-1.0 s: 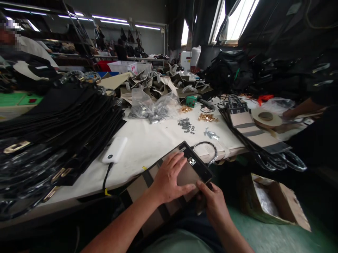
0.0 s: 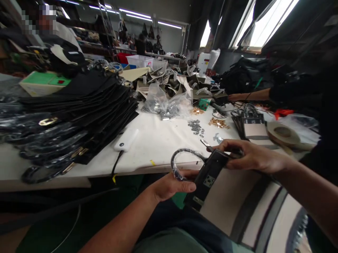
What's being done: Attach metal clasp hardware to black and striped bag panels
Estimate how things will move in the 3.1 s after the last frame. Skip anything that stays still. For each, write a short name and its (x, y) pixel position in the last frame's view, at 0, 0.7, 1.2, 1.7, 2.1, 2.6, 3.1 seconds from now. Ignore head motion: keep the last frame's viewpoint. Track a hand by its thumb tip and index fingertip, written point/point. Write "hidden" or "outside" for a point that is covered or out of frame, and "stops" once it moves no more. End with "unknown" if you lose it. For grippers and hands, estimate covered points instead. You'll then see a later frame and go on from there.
black and beige striped bag panel: (246, 204) (200, 172) (201, 172) (200, 171) (198, 169) (202, 165) (202, 171)
tape-wrapped hand tool: hidden hidden (207, 147) (193, 154) (193, 154) (186, 149) (177, 147)
left hand: (197, 186)/(206, 175) (182, 167)/(184, 168) (185, 165)/(185, 167) (184, 162)/(185, 166) (183, 162)/(185, 164) (183, 162)/(184, 163) (183, 165)/(183, 162)

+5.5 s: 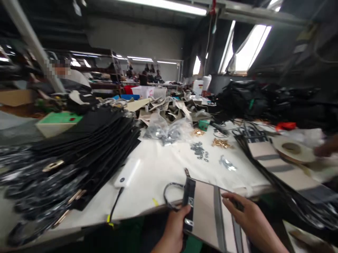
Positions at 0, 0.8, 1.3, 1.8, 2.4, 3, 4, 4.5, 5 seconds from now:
black and beige striped bag panel: (212, 214) (211, 205) (211, 213) (212, 214) (207, 209) (206, 200) (207, 208) (209, 216) (208, 219)
tape-wrapped hand tool: (236, 204) (214, 172) stops
right hand: (223, 200)/(222, 199) (192, 187)/(193, 178) (195, 186)/(193, 182) (197, 187)/(194, 181) (202, 178)/(199, 176) (225, 155)/(224, 152) (254, 160)/(252, 164) (193, 184)/(193, 187) (193, 185)/(193, 187)

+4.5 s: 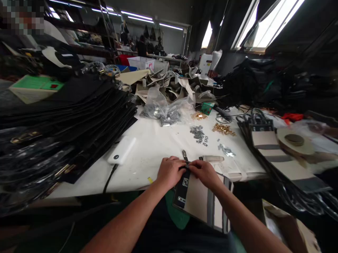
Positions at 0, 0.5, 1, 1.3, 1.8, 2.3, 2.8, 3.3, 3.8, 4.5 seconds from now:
black and beige striped bag panel: (202, 197) (201, 198) (200, 195) (199, 194) (198, 192) (199, 188) (201, 190) stops
left hand: (185, 170)/(189, 166) (185, 171)/(189, 164) (187, 167)/(189, 167) (187, 167)/(189, 167) (187, 167)/(189, 166) (184, 171)/(189, 164) (186, 177)/(190, 164) (185, 177)/(190, 165) (190, 166)/(191, 166) (190, 167)/(191, 166)
right hand: (189, 166)/(188, 169) (189, 167)/(189, 169) (193, 168)/(191, 170) (193, 168)/(191, 169) (193, 169)/(192, 170) (193, 171)/(191, 171) (193, 171)/(190, 171) (193, 169)/(190, 171) (194, 168)/(195, 174) (195, 170)/(192, 172)

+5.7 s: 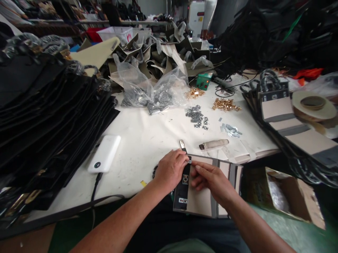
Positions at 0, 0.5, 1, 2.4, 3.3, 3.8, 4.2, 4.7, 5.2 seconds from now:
black and beige striped bag panel: (205, 188) (203, 188) (202, 187) (203, 189) (203, 189) (205, 179) (205, 183) (202, 192) (201, 190)
tape-wrapped hand tool: (214, 144) (214, 144) (214, 144) (214, 144) (215, 156) (320, 119) (269, 135) (206, 157) (200, 157)
right hand: (196, 166)/(189, 163) (195, 171)/(191, 163) (193, 171)/(188, 164) (197, 163)/(193, 159) (225, 131)/(224, 144) outside/(326, 111) (303, 113)/(280, 129) (226, 134)/(223, 150) (213, 136)/(214, 153)

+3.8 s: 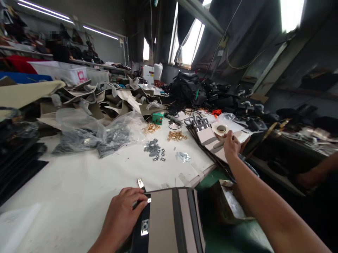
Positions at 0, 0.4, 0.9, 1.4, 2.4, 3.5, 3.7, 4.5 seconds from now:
black and beige striped bag panel: (168, 221) (168, 227) (165, 241) (164, 238) (169, 240) (167, 242) (168, 240) (163, 242)
tape-wrapped hand tool: (224, 142) (205, 158) (163, 195) (157, 197) (150, 200) (138, 198) (135, 196) (140, 203)
left hand: (146, 200)/(148, 201) (145, 200)/(149, 202) (148, 204)/(149, 202) (147, 205)/(148, 203) (147, 201)/(144, 205) (146, 202)/(141, 204) (148, 200)/(143, 200) (142, 204)/(142, 203)
right hand: (231, 131)/(223, 138) (212, 142)/(207, 153) (174, 167)/(176, 182) (164, 172)/(168, 188) (144, 186)/(150, 207) (126, 191)/(136, 210) (120, 194)/(131, 211) (137, 190)/(147, 206)

